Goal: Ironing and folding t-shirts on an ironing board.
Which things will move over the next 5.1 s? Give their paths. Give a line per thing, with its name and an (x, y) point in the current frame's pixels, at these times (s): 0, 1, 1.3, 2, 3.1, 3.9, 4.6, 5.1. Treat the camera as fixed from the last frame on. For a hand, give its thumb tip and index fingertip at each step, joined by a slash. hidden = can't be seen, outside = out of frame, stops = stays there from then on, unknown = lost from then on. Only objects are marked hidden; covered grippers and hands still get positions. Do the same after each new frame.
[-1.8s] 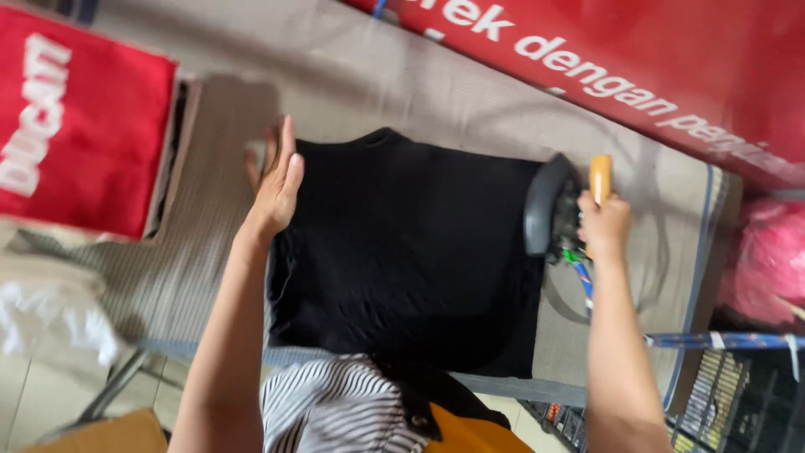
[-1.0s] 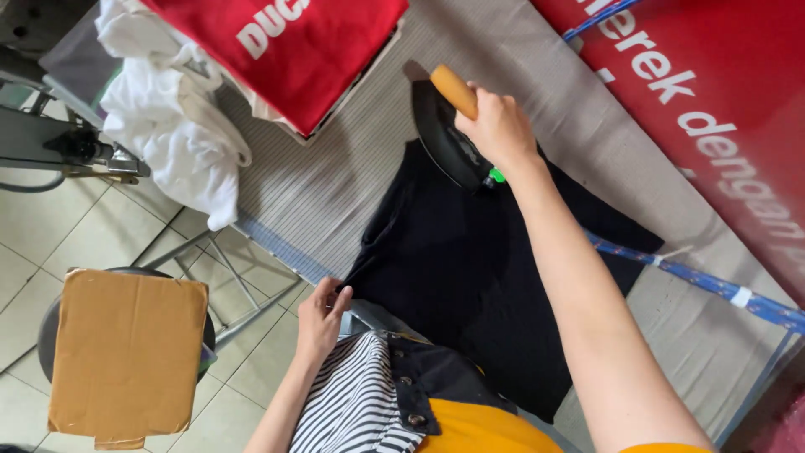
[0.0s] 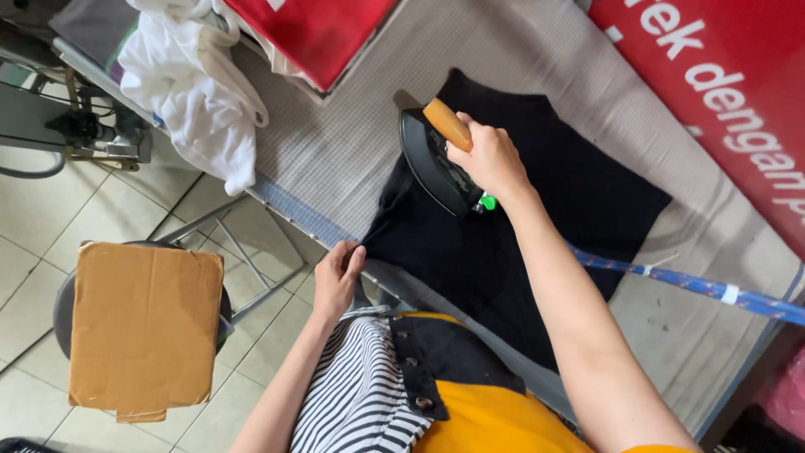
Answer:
steam iron with wooden handle: (443, 159) (600, 322) (631, 349) (619, 244) (604, 300) (699, 385) stops
black sleeveless mock-neck top: (503, 226) (549, 212) (549, 212) (549, 212) (549, 212) (496, 254) (588, 270) (789, 152)
left hand: (361, 250)/(361, 253) (439, 227)/(437, 188) (400, 232)/(391, 194) (403, 237)/(364, 187) (401, 238)/(372, 187) (455, 121)/(439, 105) (509, 80)/(506, 74) outside
right hand: (450, 149)/(460, 117) (616, 322)/(619, 327) (640, 347)/(652, 349) (617, 237)/(626, 235) (606, 303)/(625, 295) (642, 236)/(669, 243) (804, 340)/outside unknown

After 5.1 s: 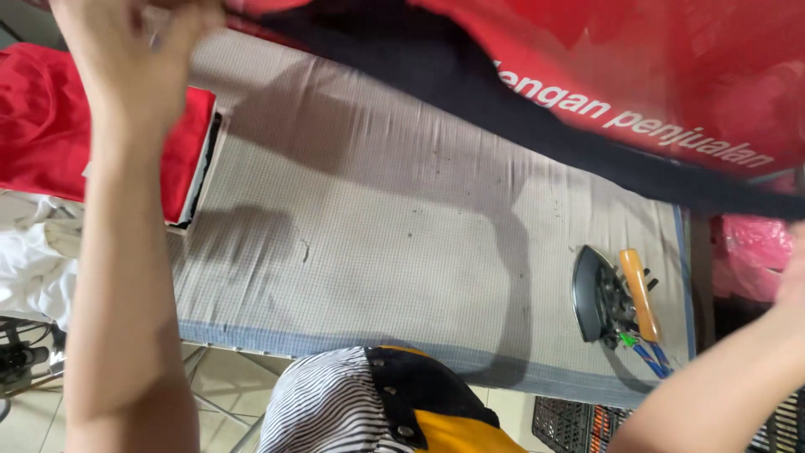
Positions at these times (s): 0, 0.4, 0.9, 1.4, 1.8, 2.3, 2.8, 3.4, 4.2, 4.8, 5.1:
steam iron with wooden handle: (609, 296) (609, 296) (609, 296) (609, 296) (609, 296) (609, 296) (597, 277) (343, 241) (531, 209) (318, 279) (466, 259)
black sleeveless mock-neck top: (472, 94) (429, 200) (422, 252) (419, 261) (414, 262) (426, 239) (412, 244) stops
left hand: (198, 23)/(191, 23) (268, 247)/(278, 243) (271, 299)/(275, 287) (317, 174)/(306, 173) (312, 159)/(303, 159) (329, 155)/(312, 137) (297, 248)/(266, 220) (275, 314)/(262, 308) (273, 315)/(258, 298) (236, 325)/(225, 293) (237, 314)/(222, 285)

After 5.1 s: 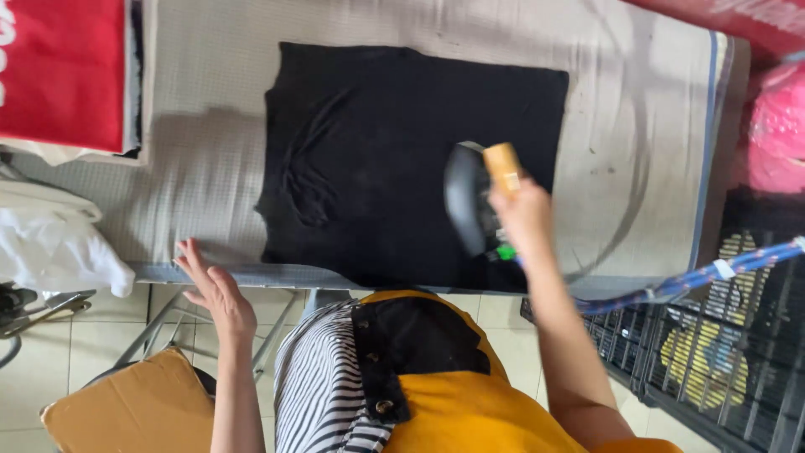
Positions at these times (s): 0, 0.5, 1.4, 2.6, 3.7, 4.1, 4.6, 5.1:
steam iron with wooden handle: (479, 196) (625, 224) stops
black sleeveless mock-neck top: (409, 166) (409, 166) (418, 146) (427, 164) (426, 181) (424, 179) (404, 173) (337, 165)
left hand: (217, 272)/(194, 237) (280, 275)/(299, 245) (273, 206)/(266, 195) (302, 69)/(302, 44) (362, 134)/(342, 90) (384, 163)/(374, 124) (278, 173)/(278, 140) (303, 160)/(295, 121)
right hand: (493, 189)/(502, 186) (563, 243)/(592, 238) (546, 202)/(549, 195) (569, 102)/(570, 81) (556, 175)/(584, 165) (554, 180)/(574, 187) (518, 149)/(531, 141) (352, 155)/(364, 131)

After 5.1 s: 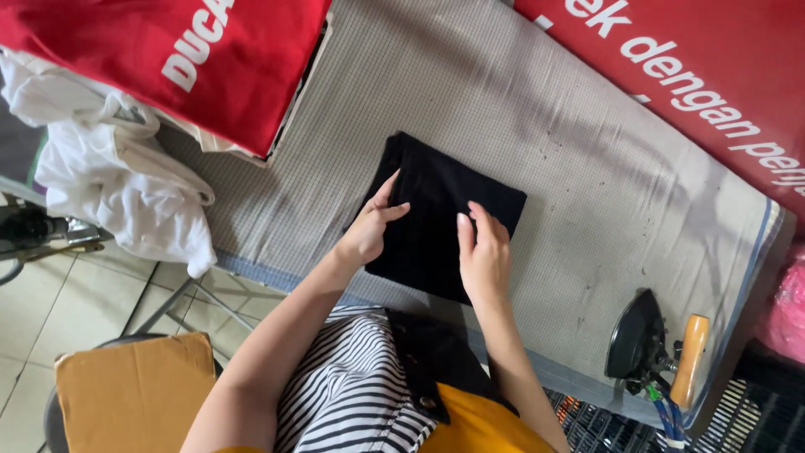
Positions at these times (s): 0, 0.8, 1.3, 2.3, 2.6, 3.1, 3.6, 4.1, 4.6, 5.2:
black sleeveless mock-neck top: (440, 220) (434, 226) (626, 250) (474, 225) (471, 225) (473, 218) (380, 205) (228, 5) (230, 16) (240, 20)
left hand: (408, 205)/(410, 167) (375, 257)/(358, 240) (524, 142)/(568, 133) (447, 202)/(441, 164) (424, 240)/(387, 222) (427, 237)/(408, 216) (295, 184)/(325, 151) outside outside outside
right hand: (458, 217)/(472, 199) (426, 172)/(434, 146) (658, 305)/(703, 300) (507, 209)/(535, 180) (525, 245)/(551, 242) (519, 243)/(525, 229) (463, 226)/(458, 188) (308, 75)/(341, 30) (304, 71)/(342, 33) (303, 94)/(363, 58)

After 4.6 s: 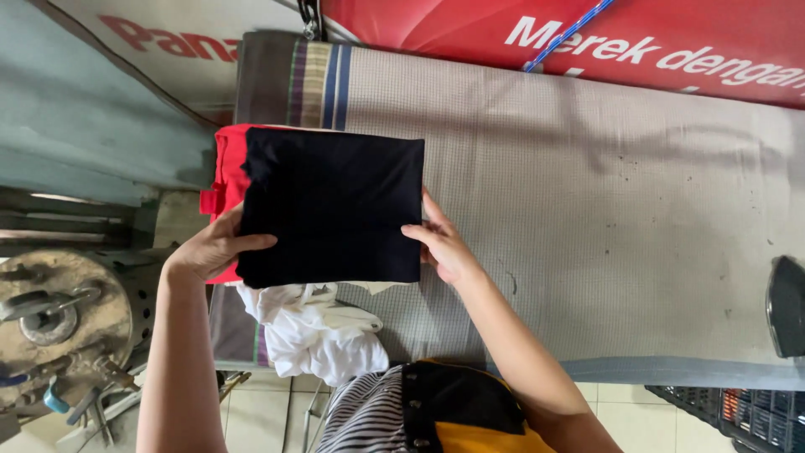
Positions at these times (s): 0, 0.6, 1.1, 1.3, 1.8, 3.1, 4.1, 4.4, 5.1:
black sleeveless mock-neck top: (332, 206) (341, 206) (292, 212) (292, 212) (292, 212) (292, 212) (292, 212) (292, 212) hidden
left hand: (270, 241)/(277, 203) (252, 233)/(235, 167) (318, 163)/(304, 126) (317, 163)/(304, 127) (395, 247)/(382, 211) (370, 194)/(345, 150) (335, 179)/(308, 143) (377, 202)/(364, 166) (515, 350)/(509, 320)
right hand: (403, 230)/(417, 185) (410, 247)/(443, 201) (400, 181)/(422, 140) (407, 257)/(431, 207) (564, 354)/(589, 333) (521, 331)/(548, 311) (523, 332)/(551, 308) (542, 354)/(565, 328) outside

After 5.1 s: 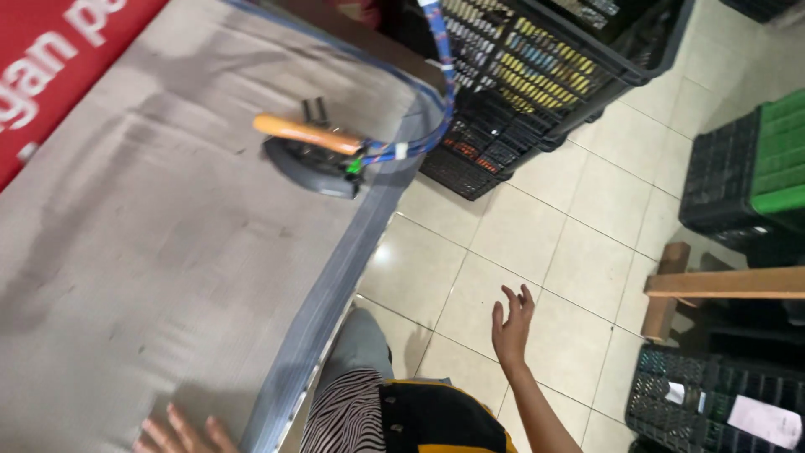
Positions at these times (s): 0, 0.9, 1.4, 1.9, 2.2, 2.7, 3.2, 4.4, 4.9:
pale lavender-white garment: hidden outside outside outside outside outside outside (521, 16) (521, 16)
black garment: hidden outside outside outside outside outside outside outside (296, 134)
left hand: (214, 407)/(174, 402) (413, 48)/(379, 40) outside outside outside outside outside (332, 59)/(286, 41) (239, 444)/outside
right hand: (495, 302)/(502, 285) outside (594, 11)/outside outside outside outside outside outside outside

